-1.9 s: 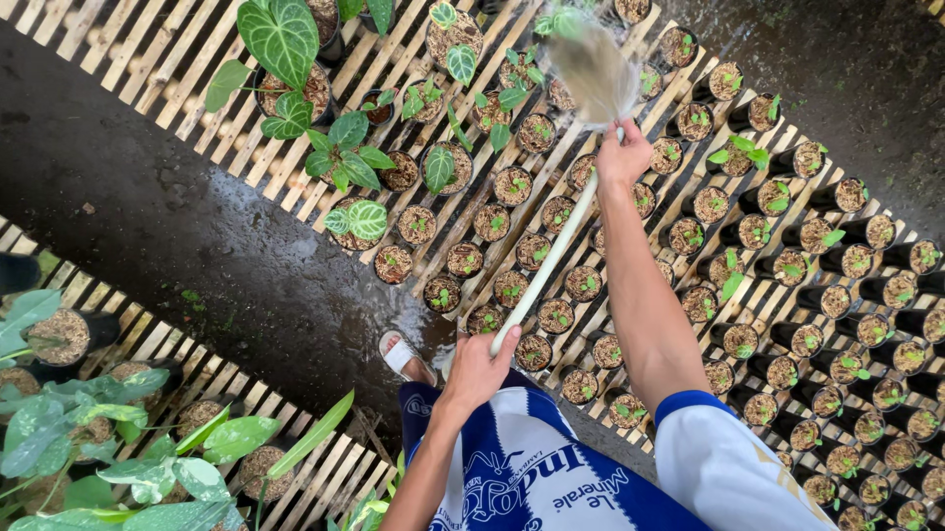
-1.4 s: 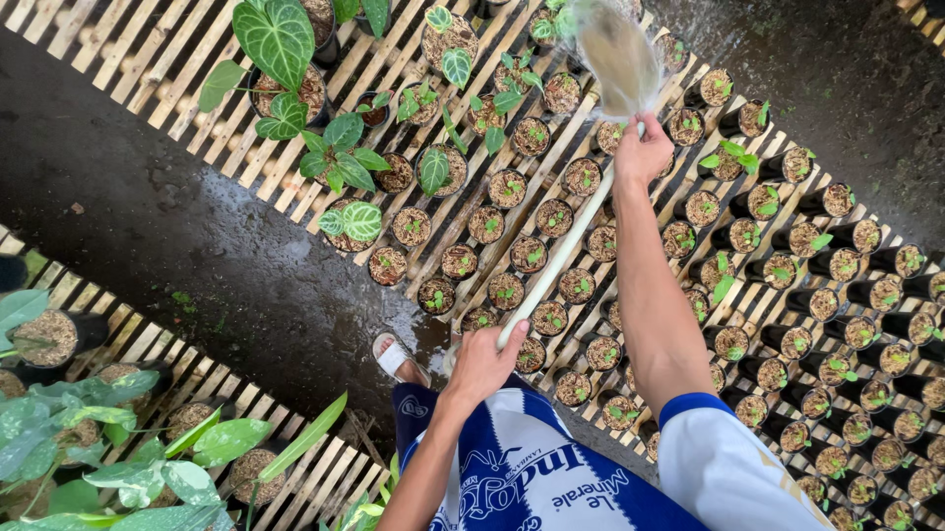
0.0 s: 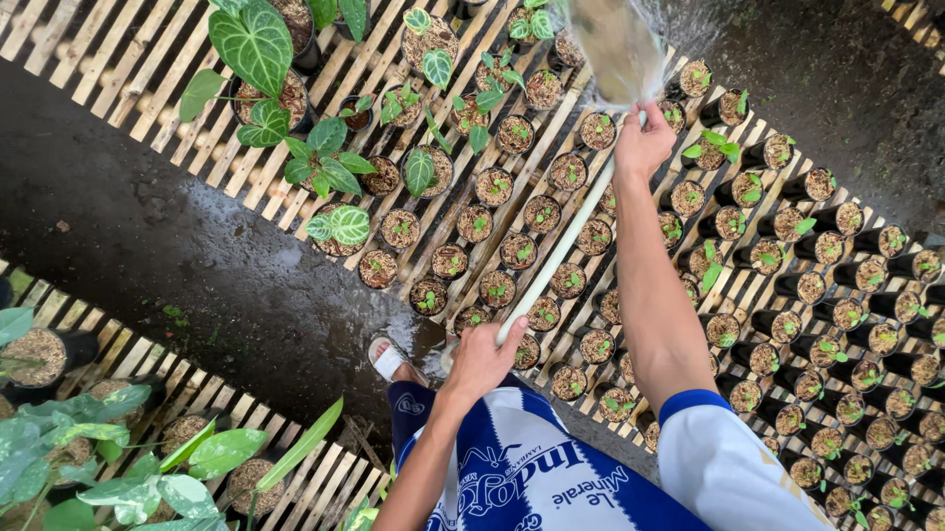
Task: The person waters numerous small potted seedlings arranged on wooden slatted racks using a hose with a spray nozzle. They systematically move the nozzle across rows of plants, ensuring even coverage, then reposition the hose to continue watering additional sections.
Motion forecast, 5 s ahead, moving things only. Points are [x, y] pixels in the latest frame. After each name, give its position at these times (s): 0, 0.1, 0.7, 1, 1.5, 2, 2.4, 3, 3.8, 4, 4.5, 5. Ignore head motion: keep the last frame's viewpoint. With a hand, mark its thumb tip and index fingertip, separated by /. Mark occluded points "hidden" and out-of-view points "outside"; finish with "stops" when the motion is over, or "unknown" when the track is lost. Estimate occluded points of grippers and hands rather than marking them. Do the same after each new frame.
white garden hose: [565, 245] [565, 245] [562, 249] [559, 248] [541, 246] [517, 236] [517, 238] [518, 238] [516, 237] [515, 236] [479, 237] [470, 237]
left hand: [524, 322]/[504, 356] [524, 321]/[504, 355] [523, 322]/[504, 358] [518, 323]/[501, 360] [499, 337]/[485, 369] [479, 335]/[470, 365] [479, 337]/[469, 367] [479, 336]/[472, 368] [478, 335]/[468, 368] [477, 335]/[467, 368] [453, 344]/[450, 377] [448, 345]/[448, 376]
right hand: [632, 111]/[640, 96] [632, 111]/[640, 98] [628, 118]/[638, 107] [621, 113]/[628, 100] [582, 124]/[587, 113] [555, 101]/[564, 89] [554, 106]/[563, 91] [555, 102]/[565, 90] [555, 101]/[564, 87] [554, 101]/[564, 86] [491, 112]/[499, 97] [474, 113]/[478, 97]

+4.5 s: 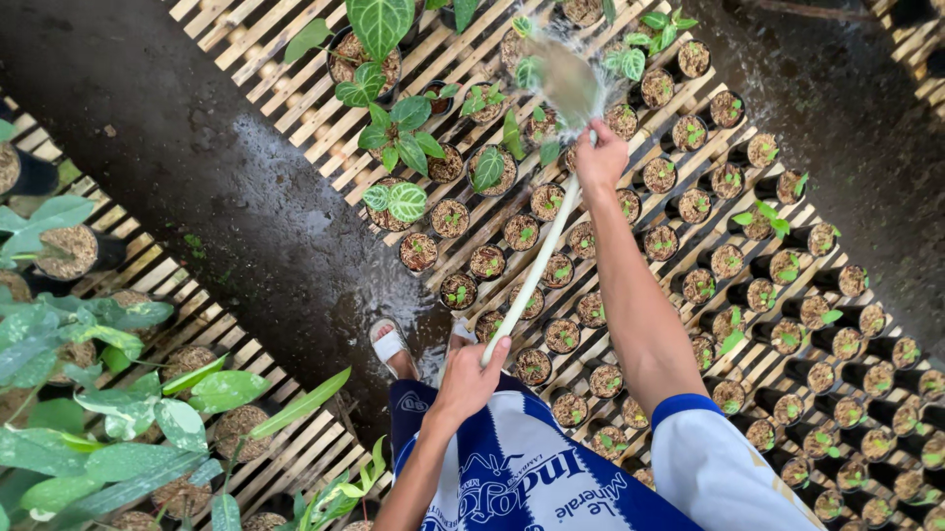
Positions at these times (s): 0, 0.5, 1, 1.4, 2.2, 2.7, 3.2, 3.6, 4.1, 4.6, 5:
white garden hose: [548, 246] [542, 244] [540, 245] [547, 246] [448, 262] [433, 249] [425, 238] [423, 236] [406, 242] [417, 276] [422, 295]
left hand: [506, 342]/[491, 373] [503, 341]/[491, 371] [504, 342]/[488, 372] [510, 338]/[491, 370] [394, 341]/[377, 372] [366, 323]/[348, 356] [362, 311]/[342, 346] [357, 309]/[341, 345] [350, 318]/[336, 352] [353, 341]/[338, 375] [367, 367]/[351, 399]
right hand: [585, 132]/[595, 121] [571, 128]/[578, 115] [565, 134]/[572, 120] [584, 131]/[593, 120] [499, 160]/[508, 151] [493, 157]/[503, 147] [482, 147]/[493, 136] [479, 147]/[490, 137] [454, 144]/[463, 132] [464, 195]/[470, 185] [460, 207]/[468, 199]

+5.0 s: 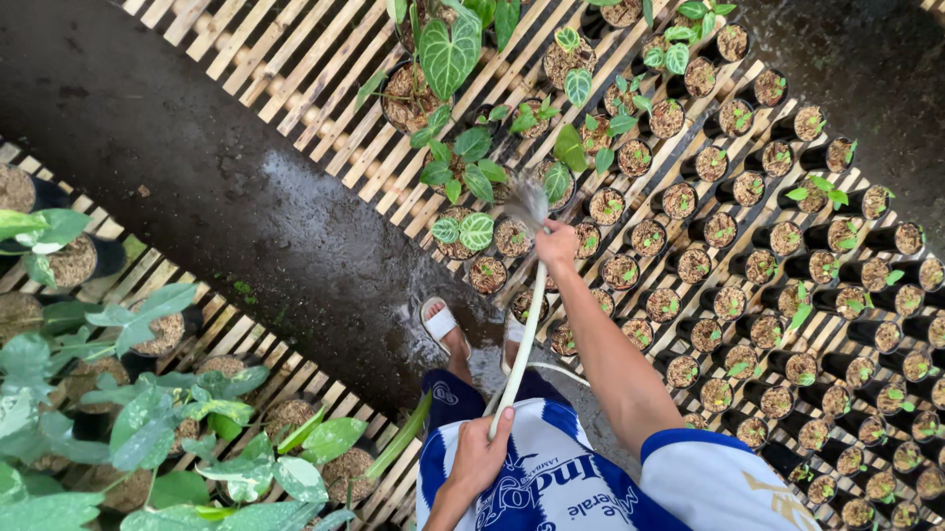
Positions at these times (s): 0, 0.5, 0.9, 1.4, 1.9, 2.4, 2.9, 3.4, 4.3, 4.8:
white garden hose: [530, 327] [502, 320] [482, 326] [450, 340] [464, 327] [441, 300] [472, 204] [478, 182] [494, 169] [451, 172]
left hand: [509, 412]/[496, 443] [508, 418]/[505, 452] [483, 421]/[487, 454] [445, 420]/[445, 458] [447, 418]/[442, 449] [418, 394]/[411, 419] [483, 299]/[493, 333] [482, 263]/[502, 295] [495, 252]/[513, 289] [438, 250]/[455, 288]
right hand: [540, 231]/[544, 221] [478, 212]/[482, 197] [468, 223]/[471, 205] [460, 227]/[468, 208] [473, 224]/[478, 212] [455, 189]/[462, 179] [436, 99]/[438, 86] [432, 106]/[432, 96] [458, 84]/[462, 78] [435, 65]/[445, 53]

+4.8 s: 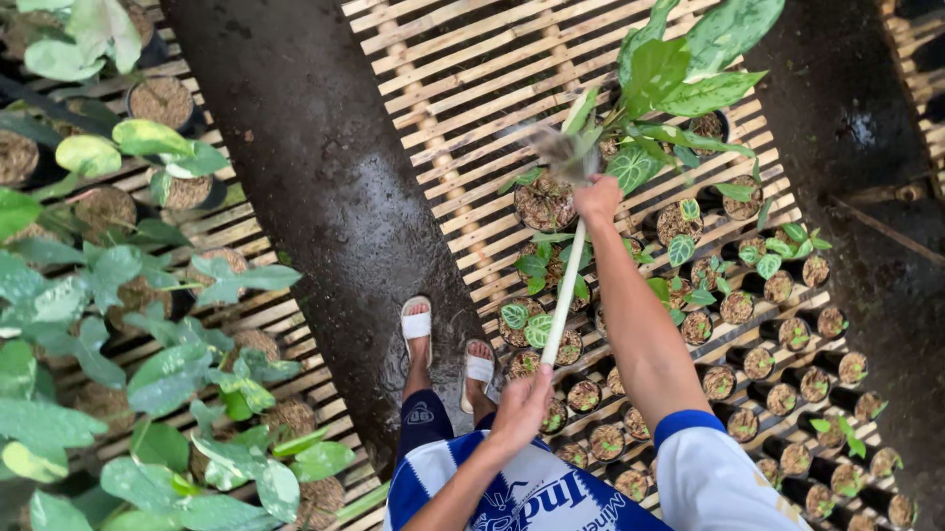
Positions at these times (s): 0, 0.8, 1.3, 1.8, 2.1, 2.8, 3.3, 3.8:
white garden hose: [567, 289] [554, 269] [618, 303] [663, 301] [671, 301] [702, 284] [711, 295] [687, 332]
left hand: [545, 366]/[542, 405] [508, 334]/[501, 370] [571, 370]/[555, 405] [639, 374]/[628, 408] [650, 379]/[640, 413] [672, 364]/[661, 397] [680, 370]/[668, 403] [639, 411]/[620, 445]
right hand: [583, 187]/[595, 180] [595, 184]/[605, 176] [660, 217]/[667, 215] [696, 208]/[701, 202] [701, 211]/[705, 203] [743, 186]/[752, 167] [752, 209]/[762, 192] [728, 239]/[732, 236]

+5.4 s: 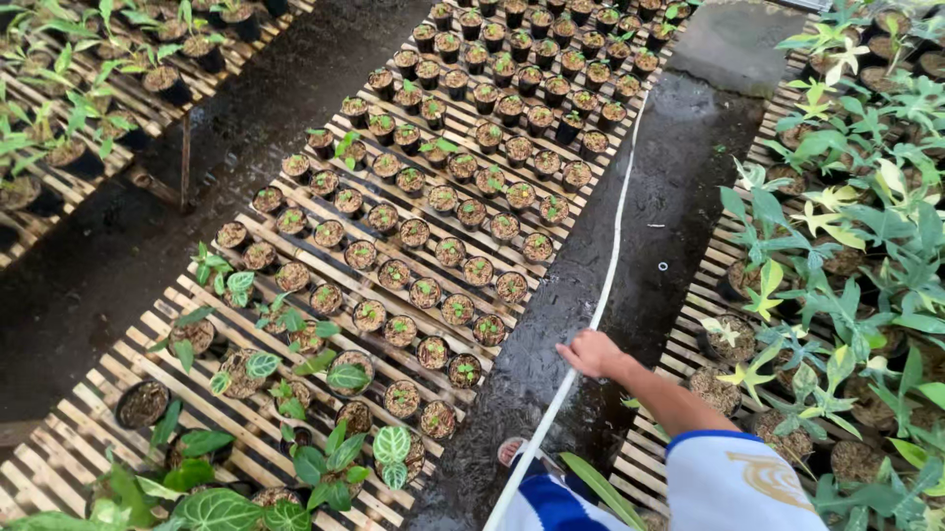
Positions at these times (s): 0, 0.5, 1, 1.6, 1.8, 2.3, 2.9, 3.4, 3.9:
white garden hose: [570, 378] [548, 439] [543, 466] outside outside outside outside outside outside
right hand: [559, 352]/[581, 362] [543, 403]/[564, 418] [532, 454]/[534, 443] outside outside outside outside outside outside

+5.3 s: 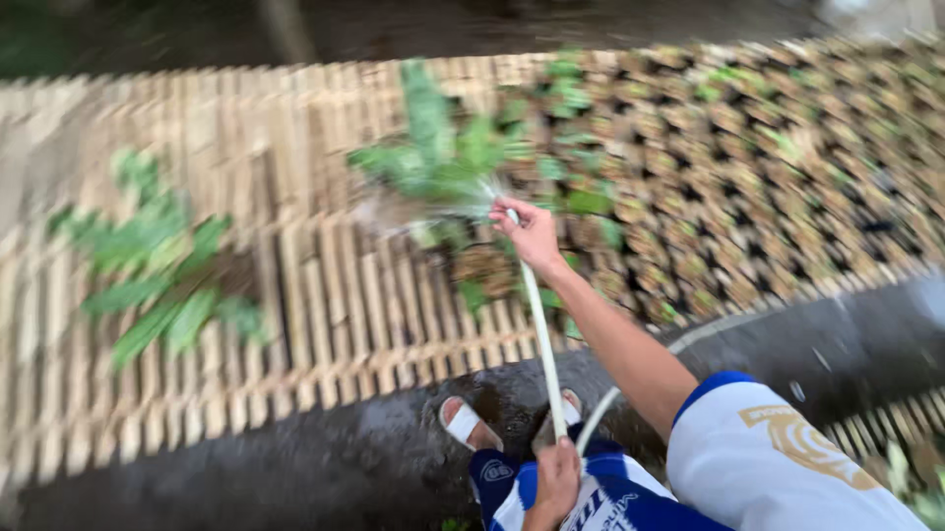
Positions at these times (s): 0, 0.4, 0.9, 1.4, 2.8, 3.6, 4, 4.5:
white garden hose: [539, 327] [712, 377] [644, 387] [512, 380] [556, 315] stops
left hand: [567, 438]/[575, 468] [665, 428]/[637, 437] [692, 255]/[680, 255] [526, 409]/[525, 409] [842, 338]/[832, 343] outside outside outside
right hand: [507, 220]/[502, 206] [776, 306]/[780, 300] [670, 310]/[672, 295] [557, 260]/[538, 277] [888, 379]/[879, 382] outside outside outside

